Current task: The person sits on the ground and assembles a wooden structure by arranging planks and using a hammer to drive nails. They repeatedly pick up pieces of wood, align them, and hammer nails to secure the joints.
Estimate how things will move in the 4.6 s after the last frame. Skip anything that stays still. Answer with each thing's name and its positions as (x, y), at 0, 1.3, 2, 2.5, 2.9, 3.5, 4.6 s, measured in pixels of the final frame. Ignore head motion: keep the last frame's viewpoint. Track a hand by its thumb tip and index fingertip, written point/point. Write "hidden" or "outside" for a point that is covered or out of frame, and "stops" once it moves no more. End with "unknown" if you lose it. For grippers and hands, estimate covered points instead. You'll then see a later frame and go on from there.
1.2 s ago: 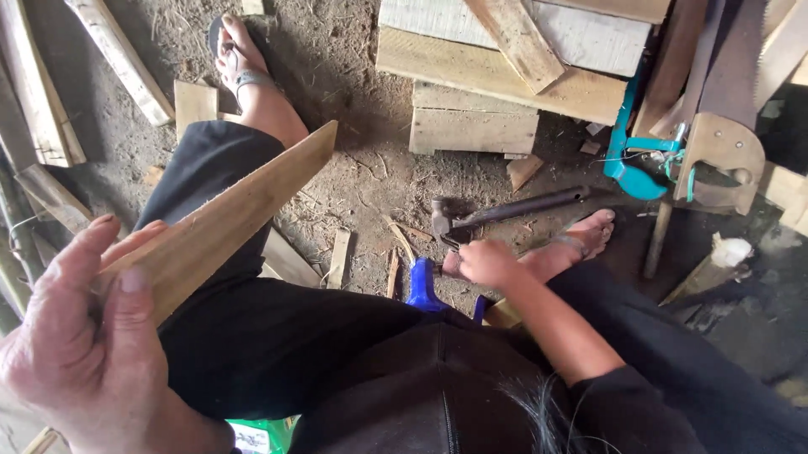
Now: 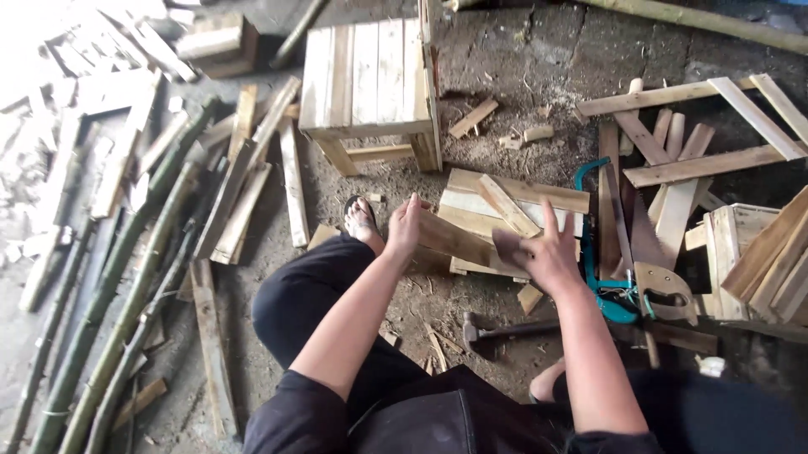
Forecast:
light brown wooden plank: (465, 243) (467, 195) (456, 215) (499, 199) (495, 209) (456, 226) (471, 201)
reddish-brown sandpaper piece: (510, 247) (467, 190) (558, 184) (645, 178) (640, 205) hidden hidden
left hand: (415, 198)/(427, 207) (417, 161)/(441, 169) (420, 203)/(423, 203) (390, 189)/(399, 201) (402, 208)/(402, 202) (437, 234)/(435, 233) (422, 176)/(443, 183)
right hand: (513, 258)/(519, 249) (471, 190)/(467, 185) (514, 244)/(512, 239) (630, 193)/(648, 184) (620, 212)/(636, 198) (466, 241)/(449, 214) (472, 232)/(468, 205)

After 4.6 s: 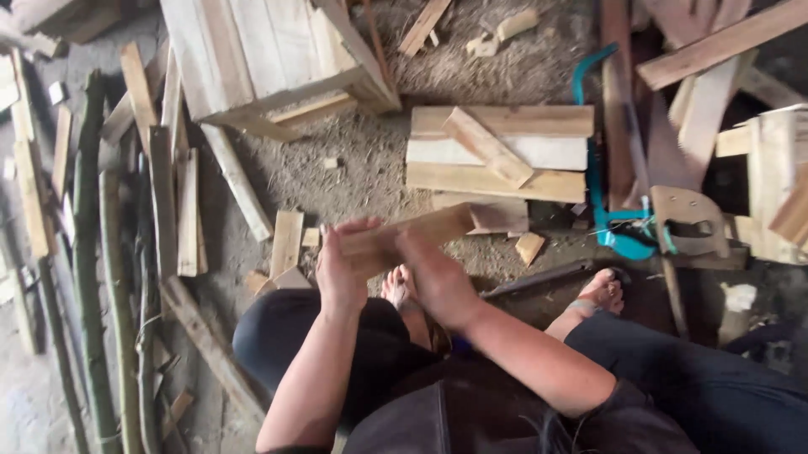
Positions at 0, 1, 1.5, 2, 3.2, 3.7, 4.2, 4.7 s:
light brown wooden plank: (404, 240) (390, 248) (387, 247) (392, 252) (414, 265) (404, 261) (402, 255) (399, 272)
reddish-brown sandpaper piece: hidden hidden hidden hidden (450, 208) (447, 218) (463, 278) (464, 237)
left hand: (327, 228)/(359, 226) (314, 227)/(344, 227) (319, 228)/(340, 238) (329, 232)/(350, 237) (369, 261)/(368, 254) (342, 234)/(358, 200) (329, 235)/(334, 211) (303, 251)/(326, 243)
right hand: (420, 265)/(404, 235) (448, 238)/(434, 211) (473, 250)/(467, 230) (447, 223)/(440, 229) (466, 221)/(461, 204) (456, 241)/(450, 235) (460, 271)/(465, 280) (459, 247)/(455, 234)

